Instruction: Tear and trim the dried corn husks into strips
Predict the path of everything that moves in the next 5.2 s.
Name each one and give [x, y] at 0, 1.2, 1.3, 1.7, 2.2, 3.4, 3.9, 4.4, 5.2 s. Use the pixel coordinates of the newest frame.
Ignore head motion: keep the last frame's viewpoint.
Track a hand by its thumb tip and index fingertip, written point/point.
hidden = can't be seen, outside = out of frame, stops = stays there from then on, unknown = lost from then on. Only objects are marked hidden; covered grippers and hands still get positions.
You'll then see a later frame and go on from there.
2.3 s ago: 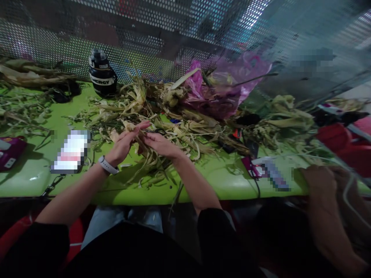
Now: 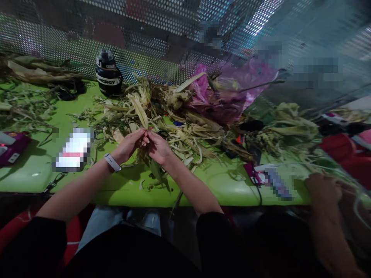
pale dried corn husk bundle: [141, 117] [133, 108] [129, 104] [129, 101] [132, 102] [138, 107] [144, 108] [141, 107] [148, 112]
thin corn husk strip: hidden hidden hidden hidden [153, 135] [189, 119] [178, 117] [169, 118] [151, 130]
left hand: [147, 131]/[147, 136] [137, 124]/[139, 127] [134, 120]/[136, 122] [131, 120]/[136, 120] [133, 121]/[138, 122] [139, 123]/[141, 127] [146, 128]/[147, 131] [141, 126]/[143, 129] [142, 130]/[145, 132]
right hand: [146, 132]/[147, 136] [135, 141]/[135, 148] [137, 145]/[137, 152] [171, 128]/[169, 129] [155, 137]/[156, 137] [201, 107]/[189, 111] [185, 111]/[180, 116] [174, 117]/[172, 119] [153, 129]/[147, 131]

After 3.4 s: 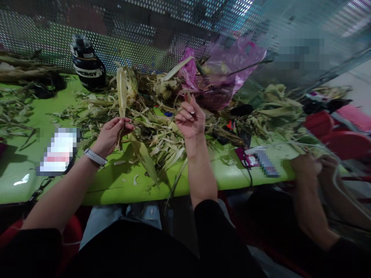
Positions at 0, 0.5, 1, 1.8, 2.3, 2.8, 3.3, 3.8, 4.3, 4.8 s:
pale dried corn husk bundle: [122, 100] [128, 101] [124, 101] [133, 105] [134, 105] [136, 110] [143, 114] [148, 116] [141, 110] [136, 102]
thin corn husk strip: [177, 110] [164, 108] [157, 110] [138, 125] [141, 130] [145, 133] [141, 132] [141, 133] [139, 129] [151, 122]
left hand: [125, 118]/[128, 122] [132, 123]/[134, 126] [127, 121]/[130, 124] [129, 126]/[132, 128] [128, 127]/[134, 128] [132, 129]/[136, 132] [135, 134]/[139, 136] [138, 136]/[141, 139] [135, 131]/[134, 136] [126, 124]/[129, 129]
right hand: [188, 95]/[176, 101] [171, 101]/[167, 106] [161, 109]/[160, 111] [139, 123]/[134, 126] [142, 128]/[144, 132] [148, 128]/[150, 132] [142, 128]/[146, 132] [144, 128]/[145, 129] [144, 128]/[147, 130] [168, 118]/[170, 120]

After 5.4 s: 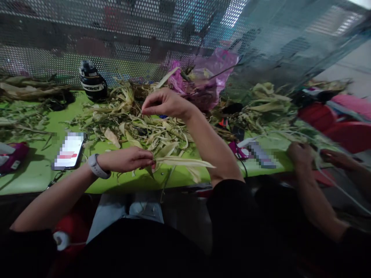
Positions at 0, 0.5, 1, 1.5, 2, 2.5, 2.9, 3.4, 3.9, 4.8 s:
pale dried corn husk bundle: [175, 161] [127, 108] [136, 120] [131, 113] [136, 135] [170, 152] [125, 110] [126, 115] [127, 120] [134, 123]
thin corn husk strip: [146, 133] [134, 136] [133, 140] [132, 142] [140, 138] [138, 141] [126, 141] [129, 139] stops
left hand: [153, 165]/[154, 173] [124, 128]/[124, 131] [129, 135]/[127, 142] [127, 134]/[126, 134] [130, 142]/[127, 147] [142, 160]/[139, 158] [120, 131]/[117, 134] [126, 137]/[123, 140] [129, 139]/[126, 141] [130, 141]/[129, 143]
right hand: [142, 116]/[145, 114] [142, 142]/[144, 144] [138, 148]/[140, 154] [137, 147]/[141, 152] [147, 135]/[150, 142] [134, 123]/[136, 131] [142, 144]/[141, 149] [132, 138]/[136, 144] [125, 144]/[130, 147] [132, 146]/[133, 147]

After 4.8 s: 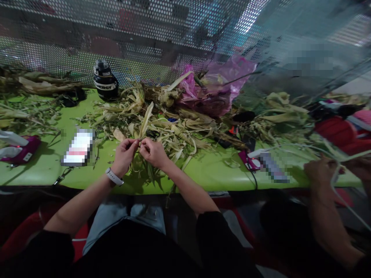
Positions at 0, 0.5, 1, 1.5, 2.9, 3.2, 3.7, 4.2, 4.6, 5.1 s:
pale dried corn husk bundle: [144, 124] [142, 134] [145, 128] [141, 126] [132, 140] [131, 144] [133, 143] stops
left hand: [140, 142]/[138, 144] [143, 149]/[143, 145] [136, 141]/[135, 140] [134, 141]/[132, 141] [138, 157]/[135, 155] stops
right hand: [141, 147]/[142, 148] [143, 146]/[144, 147] [141, 146]/[144, 145] [138, 148]/[141, 154] [135, 142]/[143, 147] [127, 141]/[136, 145] [139, 151]/[140, 151] [139, 159]/[139, 157] [139, 159]/[140, 159] [142, 160]/[141, 160]

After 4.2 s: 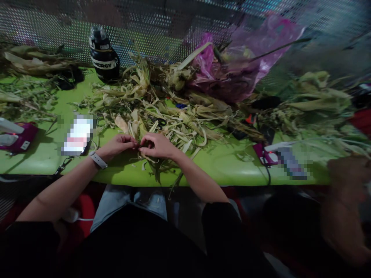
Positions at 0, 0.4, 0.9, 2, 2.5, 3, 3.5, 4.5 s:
left hand: [139, 146]/[136, 147] [140, 149]/[138, 149] [140, 149]/[138, 147] [139, 152]/[137, 145] [135, 152]/[135, 148] stops
right hand: [141, 150]/[141, 148] [142, 150]/[142, 149] [144, 151]/[144, 150] [145, 149]/[136, 136] [141, 148]/[133, 140] [141, 147]/[135, 139] [140, 146]/[134, 144] [143, 146]/[140, 146]

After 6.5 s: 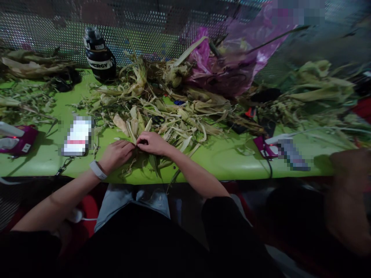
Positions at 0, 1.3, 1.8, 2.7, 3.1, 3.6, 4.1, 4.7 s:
left hand: [133, 150]/[133, 150] [137, 147]/[134, 148] [137, 146]/[134, 148] [133, 139]/[128, 142] [136, 142]/[133, 146] [138, 145]/[132, 144] [139, 147]/[136, 147] [137, 144]/[134, 147]
right hand: [139, 145]/[137, 146] [138, 146]/[137, 144] [143, 145]/[142, 145] [138, 139]/[141, 139] [137, 142]/[140, 141] [139, 139]/[145, 140] [133, 141]/[133, 137] [136, 148]/[140, 147]

